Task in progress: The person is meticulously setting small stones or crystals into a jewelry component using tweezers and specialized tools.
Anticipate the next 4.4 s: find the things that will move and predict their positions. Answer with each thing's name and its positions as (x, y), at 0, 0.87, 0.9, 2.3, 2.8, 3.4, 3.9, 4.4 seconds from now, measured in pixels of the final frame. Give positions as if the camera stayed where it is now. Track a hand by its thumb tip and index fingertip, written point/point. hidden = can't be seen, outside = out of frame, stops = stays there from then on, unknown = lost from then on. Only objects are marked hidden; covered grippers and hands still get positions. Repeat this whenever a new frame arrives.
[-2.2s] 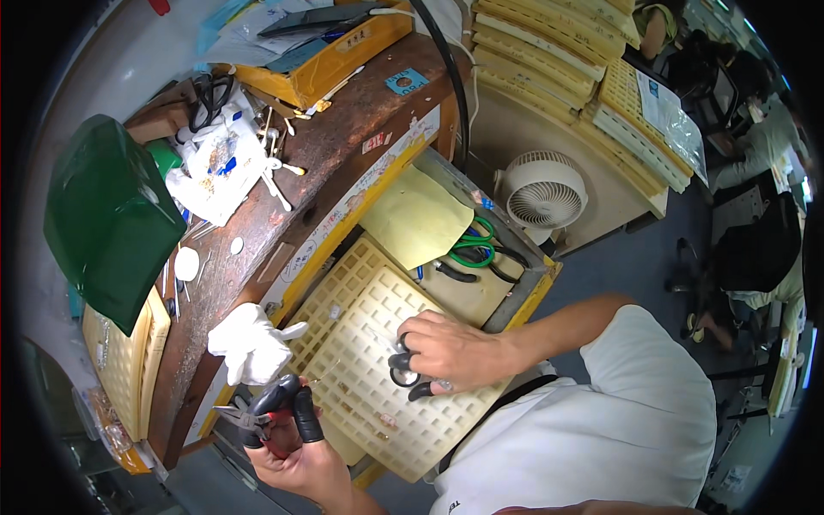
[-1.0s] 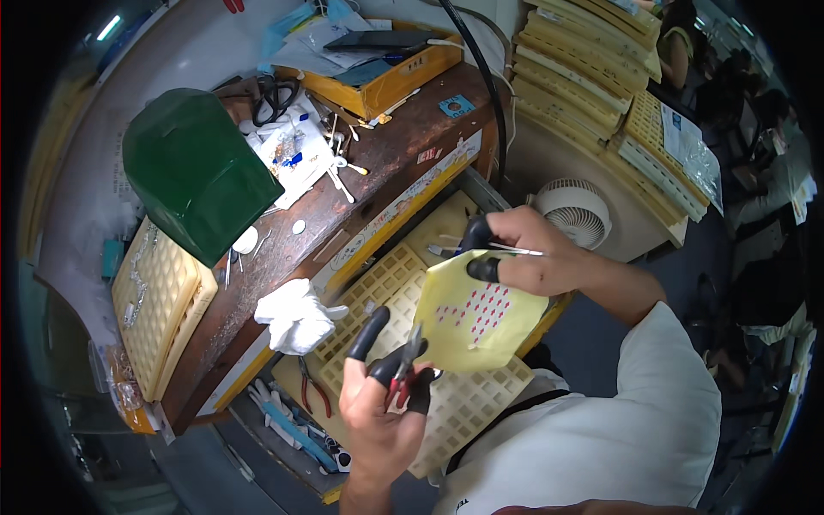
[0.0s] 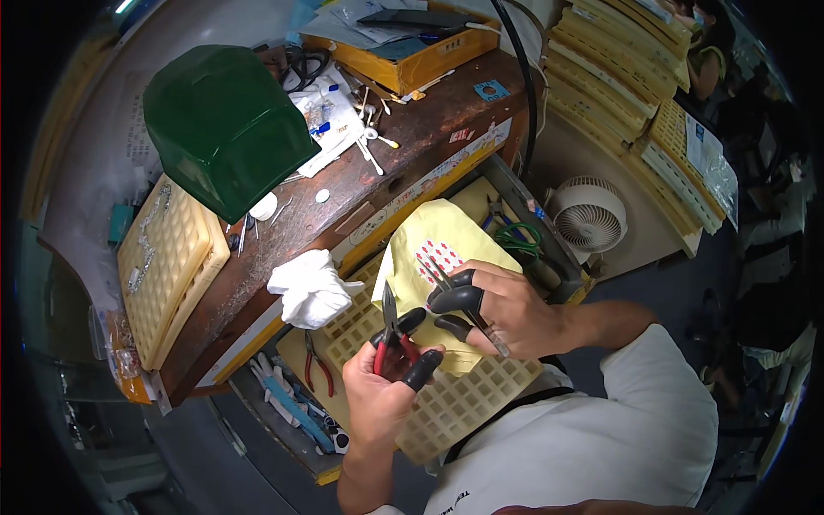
red-handled pliers: (391, 335) (403, 313) (402, 310) (366, 315) (367, 314) (367, 319) (365, 328) (390, 358)
metal tweezers: (466, 306) (521, 233) (526, 230) (478, 320) (474, 327) (462, 335) (473, 306) (466, 311)
yellow sheet with red stickers: (440, 273) (449, 266) (451, 264) (501, 227) stops
thin gold jewelry chain: hidden (450, 334) (451, 332) (428, 322) (428, 320) (421, 322) (416, 327) (415, 333)
left hand: (433, 356)/(418, 339) (443, 334)/(424, 324) (442, 332)/(425, 320) (419, 337)/(389, 315) (421, 334)/(390, 308) (417, 335)/(389, 314) (416, 342)/(387, 324) (410, 347)/(396, 335)
right hand: (469, 336)/(470, 317) (495, 254)/(494, 230) (500, 250)/(498, 228) (452, 340)/(453, 325) (463, 348)/(444, 335) (464, 354)/(443, 344) (455, 344)/(440, 310) (445, 346)/(431, 316)

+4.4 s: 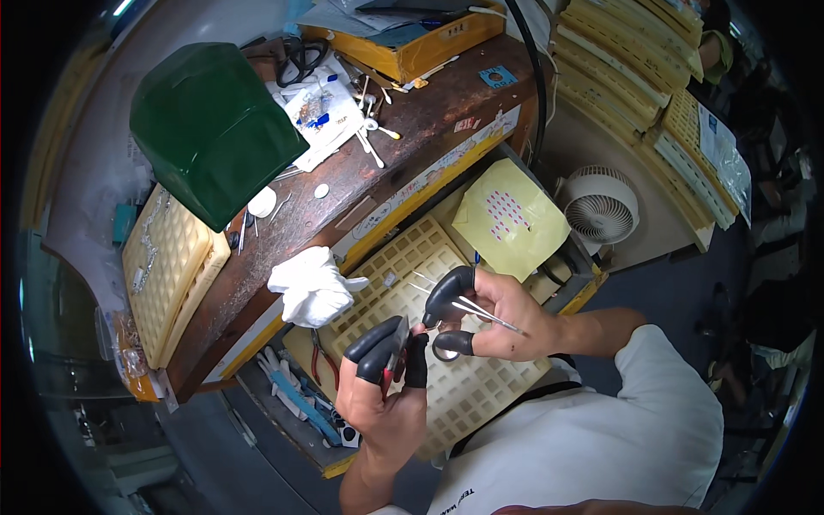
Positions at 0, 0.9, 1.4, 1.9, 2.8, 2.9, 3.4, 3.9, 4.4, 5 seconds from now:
red-handled pliers: (394, 355) (414, 358) (437, 362) (423, 351) (426, 351) (428, 349) (403, 356) (394, 346) (405, 346) (423, 352)
metal tweezers: (472, 308) (473, 318) (475, 304) (475, 306) (479, 321) (479, 322) (479, 314) (482, 298) (459, 300) (453, 312)
thin gold jewelry chain: (420, 330) (434, 333) (444, 334) hidden hidden hidden (427, 340) (424, 331) (420, 329) hidden
left hand: (414, 344)/(400, 333) (425, 356)/(415, 337) (432, 369)/(428, 344) (430, 359)/(422, 344) (422, 364)/(419, 350) (423, 363)/(419, 347) (413, 364)/(402, 348) (405, 355)/(395, 337) (419, 355)/(405, 338) (425, 368)/(414, 338)
right hand: (451, 343)/(436, 312) (460, 341)/(446, 325) (458, 329)/(449, 316) (460, 336)/(447, 320) (457, 355)/(448, 333) (459, 354)/(449, 334) (450, 347)/(445, 320) (455, 326)/(449, 307) (451, 326)/(431, 308) (448, 339)/(433, 326)

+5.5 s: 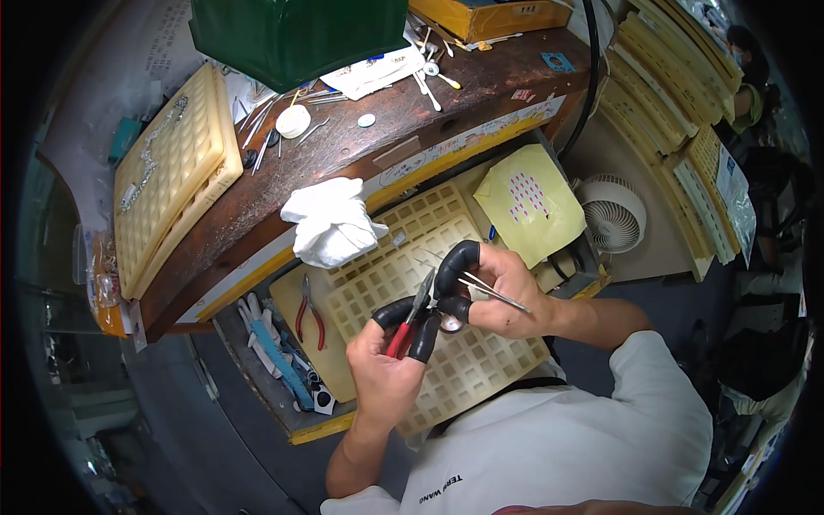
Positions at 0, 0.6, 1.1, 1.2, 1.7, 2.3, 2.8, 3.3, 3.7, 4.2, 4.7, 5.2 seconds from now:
red-handled pliers: (412, 317) (426, 326) (404, 322) (395, 324) (371, 322) (374, 333) (372, 335) (373, 337) (374, 346) (379, 354) stops
metal tweezers: (476, 283) (474, 272) (481, 274) (485, 275) (499, 273) (503, 295) (508, 295) (512, 290) (513, 294) stops
thin gold jewelry chain: hidden hidden (430, 302) (429, 301) (422, 300) (431, 306) (432, 311) (433, 311) (438, 316) stops
left hand: (429, 326)/(414, 302) (424, 334)/(424, 308) (414, 327)/(409, 304) (408, 324)/(400, 302) (382, 324)/(374, 307) (381, 333)/(375, 315) (380, 335)/(375, 318) (380, 337)/(373, 315) (385, 342)/(375, 323) (392, 345)/(379, 326) stops
right hand: (461, 310)/(446, 290) (454, 298)/(447, 281) (447, 300)/(450, 285) (450, 299)/(453, 282) (476, 290)/(475, 279) (505, 309)/(512, 299) (505, 311)/(497, 292) (507, 312)/(514, 289) (504, 316)/(498, 292) (506, 313)/(494, 295) (509, 315)/(493, 297) (509, 319)/(493, 298)

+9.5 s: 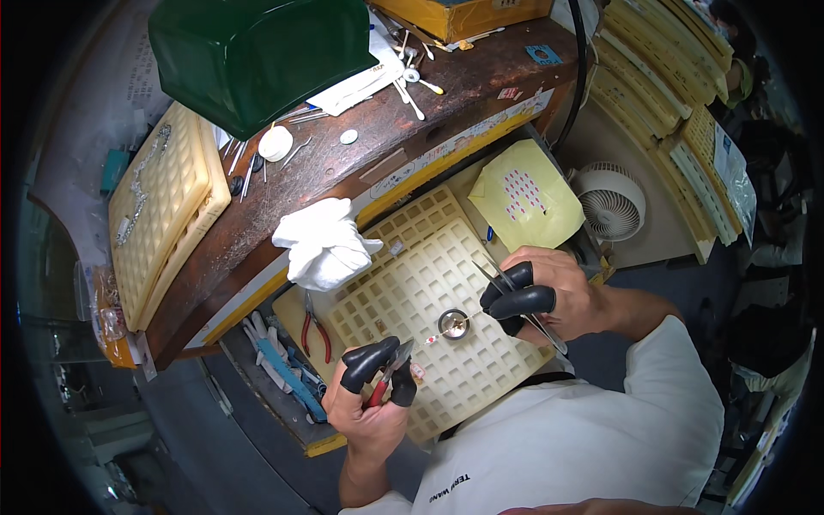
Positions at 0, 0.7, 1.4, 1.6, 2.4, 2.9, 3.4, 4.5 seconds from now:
red-handled pliers: (388, 373) (387, 364) (380, 363) (370, 356) (365, 354) (361, 354) hidden hidden
metal tweezers: (518, 303) (516, 303) (506, 312) (502, 315) (497, 326) stops
thin gold jewelry chain: (447, 330) (444, 330) (442, 335) (443, 336) (439, 343) stops

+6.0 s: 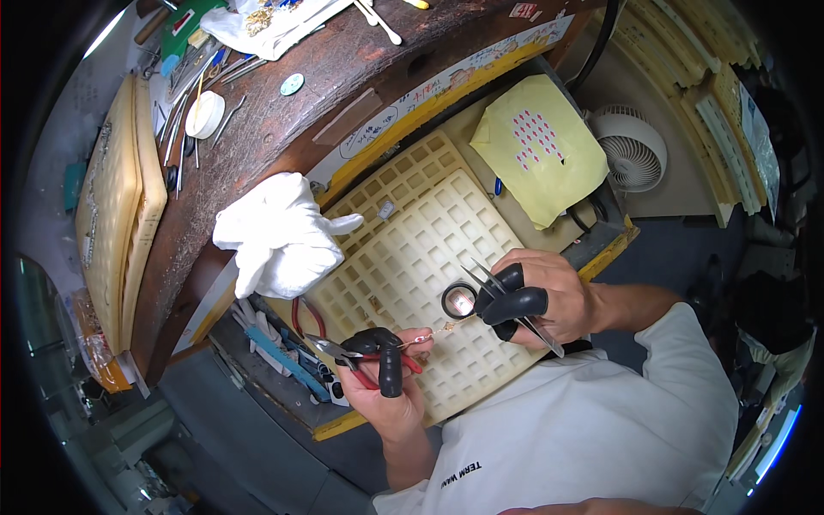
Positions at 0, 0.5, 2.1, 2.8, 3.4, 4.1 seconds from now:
red-handled pliers: hidden (349, 357) hidden (344, 361) (341, 371) (142, 328)
metal tweezers: (512, 308) (512, 305) (511, 297) (512, 304) (514, 307) (415, 107)
thin gold jewelry chain: (442, 330) (441, 330) (438, 322) (438, 327) (439, 329) (255, 170)
right hand: (504, 324)/(491, 311) (503, 323)/(491, 311) (504, 316)/(486, 303) (503, 324)/(493, 310) (499, 324)/(492, 315) (384, 172)/(352, 89)

